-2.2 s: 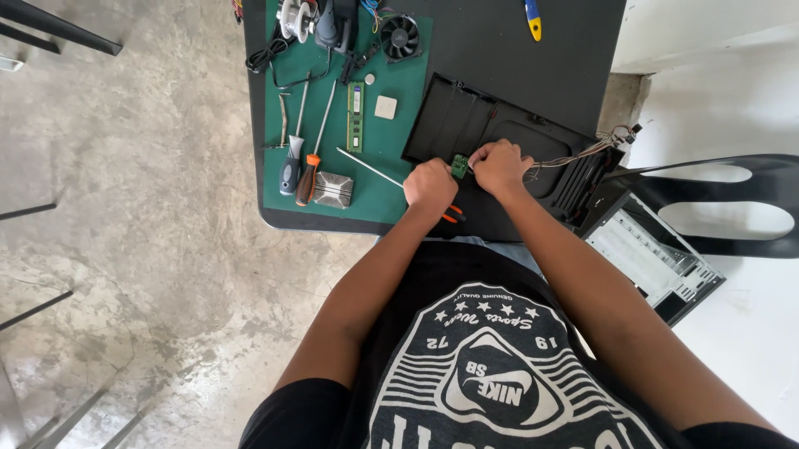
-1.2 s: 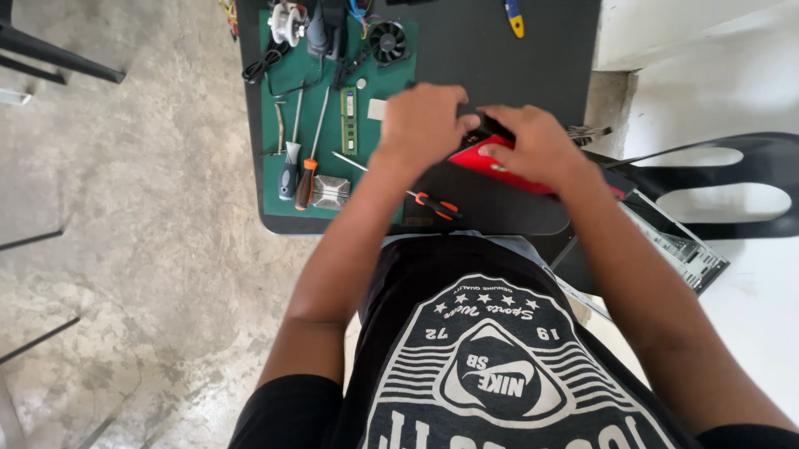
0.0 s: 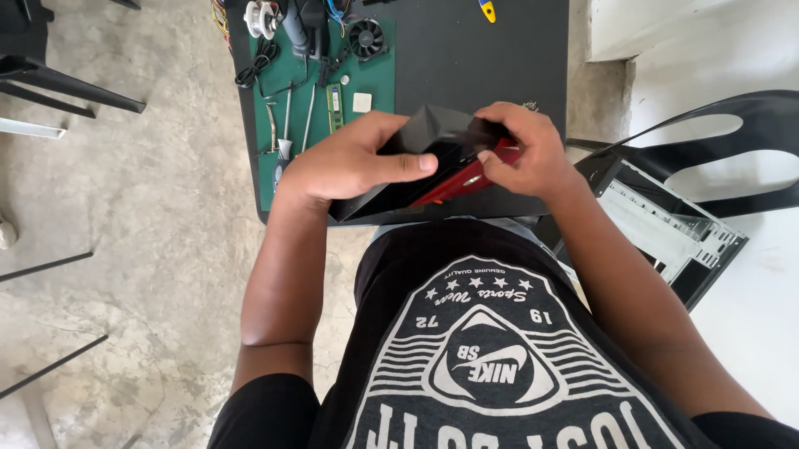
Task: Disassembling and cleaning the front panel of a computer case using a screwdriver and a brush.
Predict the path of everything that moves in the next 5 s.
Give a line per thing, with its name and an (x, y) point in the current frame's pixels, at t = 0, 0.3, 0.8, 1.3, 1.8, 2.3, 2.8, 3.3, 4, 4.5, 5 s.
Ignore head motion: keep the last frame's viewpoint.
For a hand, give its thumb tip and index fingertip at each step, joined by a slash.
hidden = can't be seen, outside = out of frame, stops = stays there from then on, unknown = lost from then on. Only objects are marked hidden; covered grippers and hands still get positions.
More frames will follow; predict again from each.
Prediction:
black and red computer front panel: (437, 156) (452, 170) (450, 195) (460, 158) (472, 135) (459, 126) (459, 119) (470, 121) stops
small audio jack circuit board with wires: hidden hidden (503, 213) (540, 107) (667, 41) (599, 56) (554, 72) (528, 112) (525, 133) (531, 121) (526, 121)
left hand: (429, 165)/(431, 168) (433, 204)/(440, 201) (448, 283)/(488, 268) (438, 240)/(468, 239) (423, 197)/(447, 201) (390, 191)/(422, 184) (407, 203)/(416, 188) (391, 164)/(409, 159) (377, 94)/(390, 91) (436, 43)/(459, 36) (483, 85)/(495, 73)
right hand: (478, 152)/(476, 121) (480, 177)/(488, 143) (517, 217)/(490, 199) (544, 108)/(529, 102) (665, 54)/(645, 34) (576, 82)/(584, 44) (553, 85)/(559, 62) (531, 120)/(537, 103) (529, 142)/(533, 124) (535, 128)/(535, 120) (528, 129)/(534, 115)

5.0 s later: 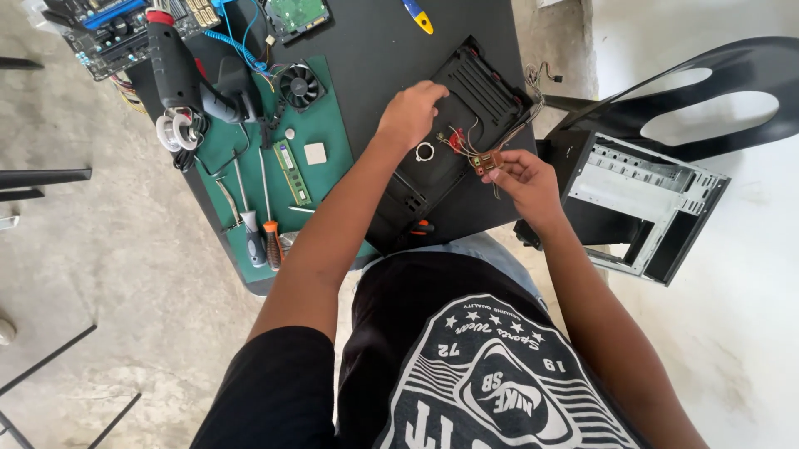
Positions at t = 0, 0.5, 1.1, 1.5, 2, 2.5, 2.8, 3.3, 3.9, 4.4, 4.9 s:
small audio jack circuit board with wires: (484, 162) (484, 156) (487, 165) (487, 160) (485, 159) (458, 166) (439, 207) (414, 199) (442, 210) (433, 208) (425, 206)
left hand: (433, 111)/(442, 96) (365, 166)/(363, 157) (422, 125)/(434, 125) (427, 124)/(436, 115) (465, 90)/(468, 91) (365, 217)/(363, 214) (413, 219)/(405, 199) (422, 198)/(424, 193) (437, 211)/(438, 202) (405, 201)/(416, 199) (424, 220)/(422, 193)
right hand: (489, 172)/(491, 153) (489, 168)/(491, 147) (489, 177)/(491, 162) (490, 171)/(493, 157) (487, 172)/(490, 157) (468, 175)/(470, 155) (457, 183)/(452, 172) (447, 250)/(447, 246) (414, 305)/(423, 274) (286, 240)/(291, 239) (355, 48)/(368, 48)

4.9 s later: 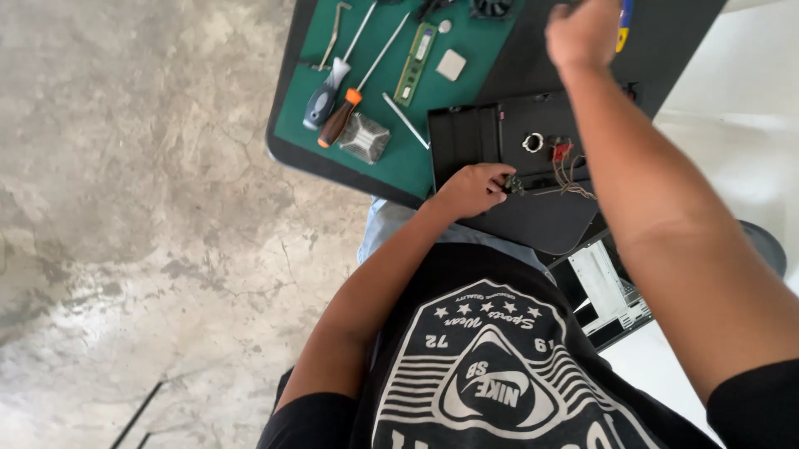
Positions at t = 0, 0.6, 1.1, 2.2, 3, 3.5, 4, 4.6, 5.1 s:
small audio jack circuit board with wires: (512, 185) (540, 179) (625, 167) (613, 202) (631, 214) (630, 214) (620, 216) (623, 228) (622, 213)
paintbrush with blue and yellow handle: (624, 20) (591, 37) (768, 175) (712, 283) (725, 289) (725, 296) (701, 289) (691, 301) (612, 263)
left hand: (504, 197)/(515, 172) (541, 187)/(545, 173) (628, 174)/(620, 168) (620, 180)/(631, 191) (641, 188)/(644, 211) (636, 185)/(641, 208) (631, 194)/(633, 208) (637, 207)/(632, 222) (632, 187)/(637, 206)
right hand: (563, 4)/(574, 15) (600, 67)/(606, 57) (798, 212)/(779, 219) (719, 287)/(696, 290) (737, 298)/(705, 307) (741, 306)/(705, 316) (715, 298)/(691, 307) (700, 307)/(683, 319) (602, 270)/(604, 265)

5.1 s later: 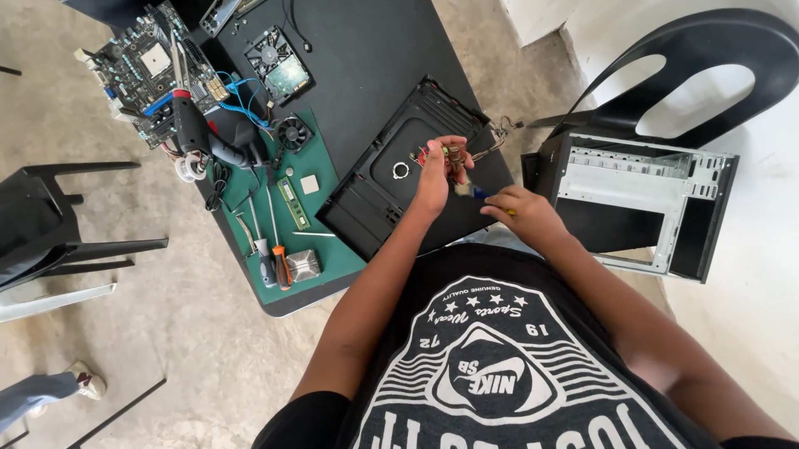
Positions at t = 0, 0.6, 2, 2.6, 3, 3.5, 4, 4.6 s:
small audio jack circuit board with wires: (453, 158) (451, 164) (453, 165) (470, 170) (435, 157) (438, 213) (455, 218) (452, 209)
paintbrush with blue and yellow handle: (482, 196) (563, 164) (482, 154) (528, 165) (524, 141) (499, 181) (479, 185) (504, 179)
left hand: (429, 143)/(463, 141) (427, 149)/(461, 150) (428, 147)/(465, 143) (452, 155)/(484, 162) (459, 147)/(456, 148) (453, 219)/(440, 199) (470, 233)/(453, 195) (472, 213)/(463, 195)
right hand: (484, 206)/(486, 200) (569, 164)/(572, 165) (492, 146)/(495, 162) (540, 136)/(547, 155) (561, 112)/(549, 117) (516, 145)/(515, 165) (481, 158)/(499, 177) (511, 154)/(524, 169)

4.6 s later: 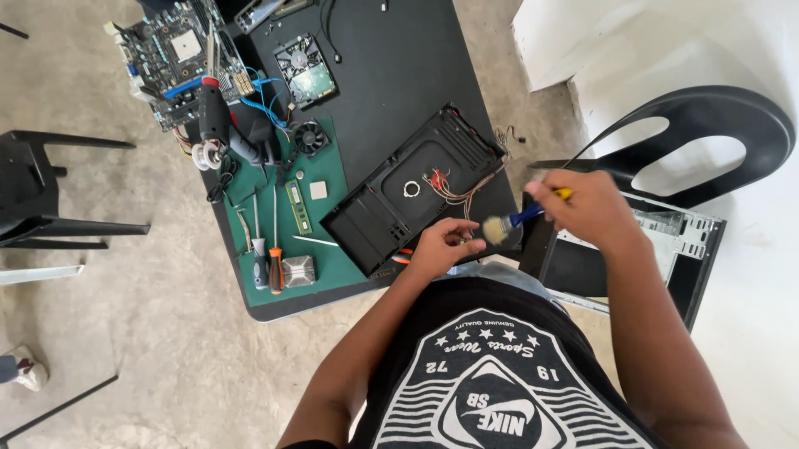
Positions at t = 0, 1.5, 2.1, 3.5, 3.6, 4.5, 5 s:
small audio jack circuit board with wires: (463, 237) (468, 207) (476, 209) (481, 203) (475, 209) (487, 203) (482, 203)
paintbrush with blue and yellow handle: (526, 215) (518, 220) (533, 214) (539, 200) (530, 213) (551, 211) (546, 216)
left hand: (483, 244)/(475, 225) (462, 178)/(486, 186) (467, 189)/(487, 191) (475, 188)/(497, 194) (471, 187)/(491, 191) (477, 184)/(504, 187) (473, 182)/(502, 187)
right hand: (536, 192)/(546, 208) (547, 221)/(541, 223) (565, 202)/(553, 214) (568, 175)/(558, 207) (555, 195)/(550, 220) (590, 204)/(575, 210) (582, 211)/(565, 215)

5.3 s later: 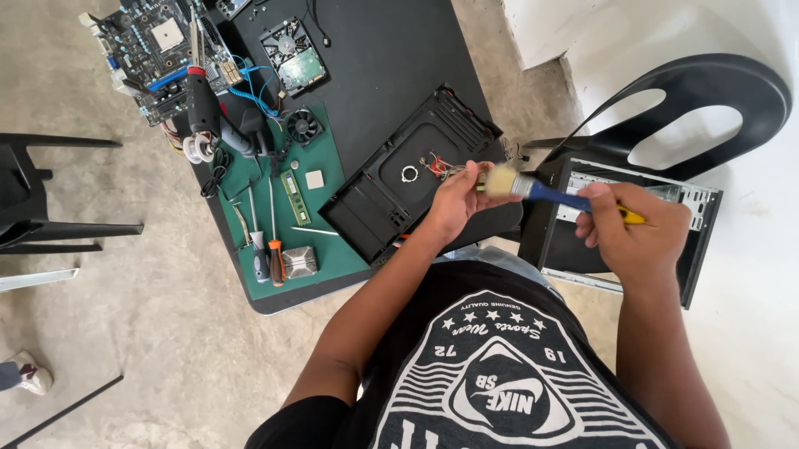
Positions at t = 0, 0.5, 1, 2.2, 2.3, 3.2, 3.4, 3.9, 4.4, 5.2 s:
small audio jack circuit board with wires: (483, 182) (481, 186) hidden (427, 232) (428, 230) (405, 213) (398, 220) (402, 222) stops
paintbrush with blue and yellow handle: (558, 197) (559, 193) (530, 225) hidden hidden hidden outside outside outside hidden
left hand: (471, 162)/(498, 170) (471, 168)/(498, 171) (431, 199)/(445, 205) (441, 242)/(426, 210) (439, 243)/(424, 212) (400, 234)/(384, 217) (404, 228)/(390, 212) (392, 218)/(391, 218) (390, 222)/(390, 224) (388, 226)/(391, 224)
right hand: (598, 182)/(582, 194) (589, 181)/(578, 191) (528, 203)/(530, 208) (438, 230)/(422, 205) (438, 224)/(428, 211) (414, 209)/(414, 206) (406, 214)/(406, 214) (404, 216)/(400, 211) (410, 224)/(399, 214) (410, 223)/(402, 214)

